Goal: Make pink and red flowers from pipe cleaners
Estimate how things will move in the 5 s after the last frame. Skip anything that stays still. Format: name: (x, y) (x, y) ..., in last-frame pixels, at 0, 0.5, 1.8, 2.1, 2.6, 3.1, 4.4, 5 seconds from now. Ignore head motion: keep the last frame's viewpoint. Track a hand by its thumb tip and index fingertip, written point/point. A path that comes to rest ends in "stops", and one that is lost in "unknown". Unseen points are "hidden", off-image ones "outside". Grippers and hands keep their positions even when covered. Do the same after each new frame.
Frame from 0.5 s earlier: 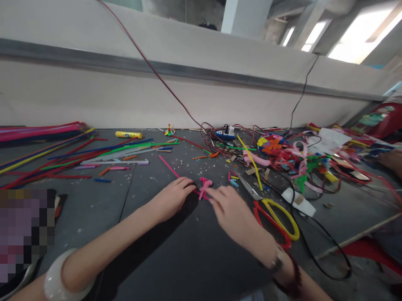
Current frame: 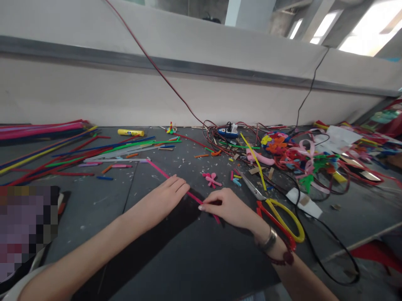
long magenta pipe cleaner: (186, 191) (184, 184) (142, 242) (147, 237) (145, 237) (141, 239) (131, 248) (129, 249)
left hand: (171, 198)/(189, 196) (168, 189)/(176, 187) (191, 197)/(189, 204) (190, 196)/(186, 209) (192, 204)/(190, 214) (192, 208)/(188, 219) (191, 214)/(191, 224) (195, 208)/(192, 218)
right hand: (203, 202)/(203, 207) (211, 192)/(204, 202) (193, 201)/(185, 200) (191, 200)/(190, 194) (195, 199)/(188, 202) (191, 207)/(185, 204) (192, 212)/(188, 209) (191, 202)/(192, 206)

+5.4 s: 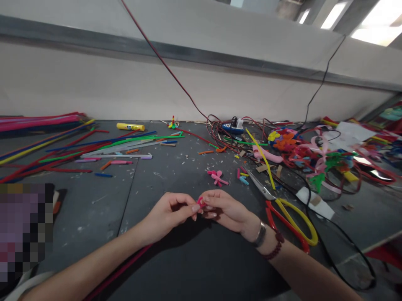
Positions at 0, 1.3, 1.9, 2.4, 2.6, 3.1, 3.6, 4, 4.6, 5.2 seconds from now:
long magenta pipe cleaner: (139, 253) (193, 200) (110, 235) (99, 223) (97, 225) (195, 203) (195, 203) (195, 200) (192, 269) (212, 265)
left hand: (202, 206)/(197, 220) (194, 203)/(200, 203) (193, 203)/(200, 201) (192, 203)/(194, 207) (193, 202)/(193, 207) (194, 203)/(195, 208) (196, 202)/(196, 207) (194, 201)/(194, 208) (197, 209)/(195, 204) (197, 206)/(193, 206)
right hand: (202, 202)/(202, 207) (200, 190)/(199, 196) (198, 197)/(197, 201) (195, 207)/(197, 217) (195, 207)/(197, 215) (200, 201)/(203, 217) (198, 203)/(198, 207) (203, 204)/(194, 200) (202, 203)/(200, 208) (196, 208)/(189, 210)

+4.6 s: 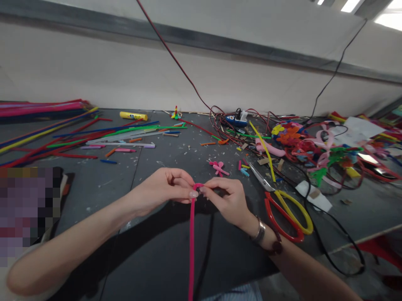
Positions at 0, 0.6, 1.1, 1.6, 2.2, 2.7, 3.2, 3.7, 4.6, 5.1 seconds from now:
red and yellow scissors: (274, 197) (274, 197) (274, 197) (274, 197) (274, 197) (274, 197) (274, 197) (274, 197) (281, 198) (267, 222)
long magenta pipe cleaner: (192, 247) (210, 244) (232, 243) (241, 229) (234, 229) (240, 236) (232, 235) (185, 228) (183, 220) (179, 220)
left hand: (198, 195)/(196, 190) (197, 192)/(194, 192) (194, 191)/(196, 192) (194, 187)/(194, 187) (196, 187)/(196, 187) (194, 184)/(194, 185) (194, 185)/(196, 185) (201, 200)/(203, 205) (200, 196)/(200, 200) (199, 194)/(200, 197)
right hand: (202, 189)/(201, 194) (197, 193)/(190, 196) (194, 197)/(192, 201) (197, 195)/(193, 194) (198, 190)/(197, 198) (199, 194)/(193, 190) (195, 193)/(194, 195) (204, 178)/(206, 183) (282, 204)/(290, 197) (270, 237)/(272, 210)

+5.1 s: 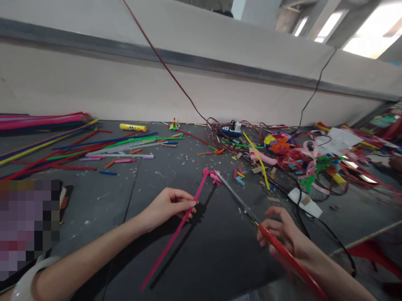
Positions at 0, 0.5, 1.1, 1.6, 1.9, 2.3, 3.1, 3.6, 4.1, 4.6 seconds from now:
red and yellow scissors: (261, 229) (246, 236) (242, 235) (242, 242) (276, 208) stops
long magenta pipe cleaner: (178, 230) (171, 219) (170, 220) (162, 222) (121, 204) (139, 190) stops
light pink pipe cleaner petal: (216, 177) (216, 177) (216, 177) (216, 177) (216, 177) (216, 177) (216, 177) (208, 179) (195, 180) (195, 188)
magenta pipe cleaner petal: hidden hidden hidden (213, 187) (213, 187) (212, 185) (197, 191) (187, 179) (185, 184) (189, 185)
left hand: (198, 204)/(198, 207) (196, 199)/(196, 204) (197, 203)/(196, 209) (194, 203)/(194, 210) (172, 181)/(178, 179) (189, 196)/(197, 194) (190, 196)/(197, 189) (187, 188)/(189, 187) (192, 193)/(191, 193) (194, 194)/(195, 195)
right hand: (265, 244)/(266, 218) (244, 249)/(245, 220) (238, 245)/(238, 224) (241, 247)/(236, 210) (279, 211)/(283, 192) (223, 191)/(219, 188) (207, 190)/(203, 190) (212, 181)/(210, 183) (196, 188)/(195, 183) (193, 195)/(192, 189)

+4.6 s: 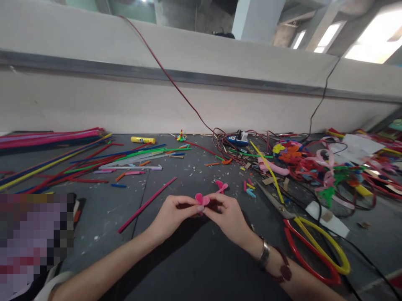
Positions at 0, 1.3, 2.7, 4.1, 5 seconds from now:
light pink pipe cleaner petal: (205, 201) (204, 199) (206, 198) (200, 191) (206, 194)
light pink pipe cleaner petal: (223, 188) (221, 189) (207, 206) (202, 196) (209, 198)
magenta pipe cleaner petal: (219, 184) (219, 184) (219, 184) (215, 195) (204, 201)
right hand: (203, 209)/(201, 203) (229, 186)/(224, 183) (209, 206)/(208, 203) (215, 200)/(211, 184) (210, 205)/(207, 202)

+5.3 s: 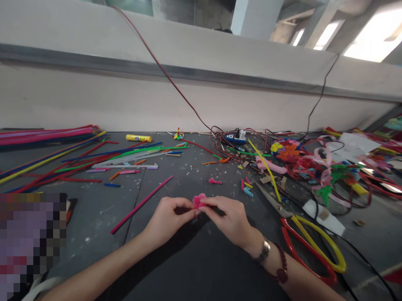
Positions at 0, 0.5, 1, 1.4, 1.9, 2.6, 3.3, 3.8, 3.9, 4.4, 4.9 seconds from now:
magenta pipe cleaner petal: (214, 181) (212, 188) (209, 194) (213, 193) (215, 201) (217, 197) (211, 196) (209, 202) (209, 202) (207, 197) (209, 200)
right hand: (205, 209)/(199, 205) (214, 189)/(212, 190) (218, 195)/(203, 187) (222, 196)/(207, 195) (215, 201)/(216, 200) (221, 197)/(211, 189) (215, 196)/(213, 191) (209, 201)/(209, 197) (209, 202)/(208, 199) (208, 206)/(202, 197) (203, 211)/(203, 209)

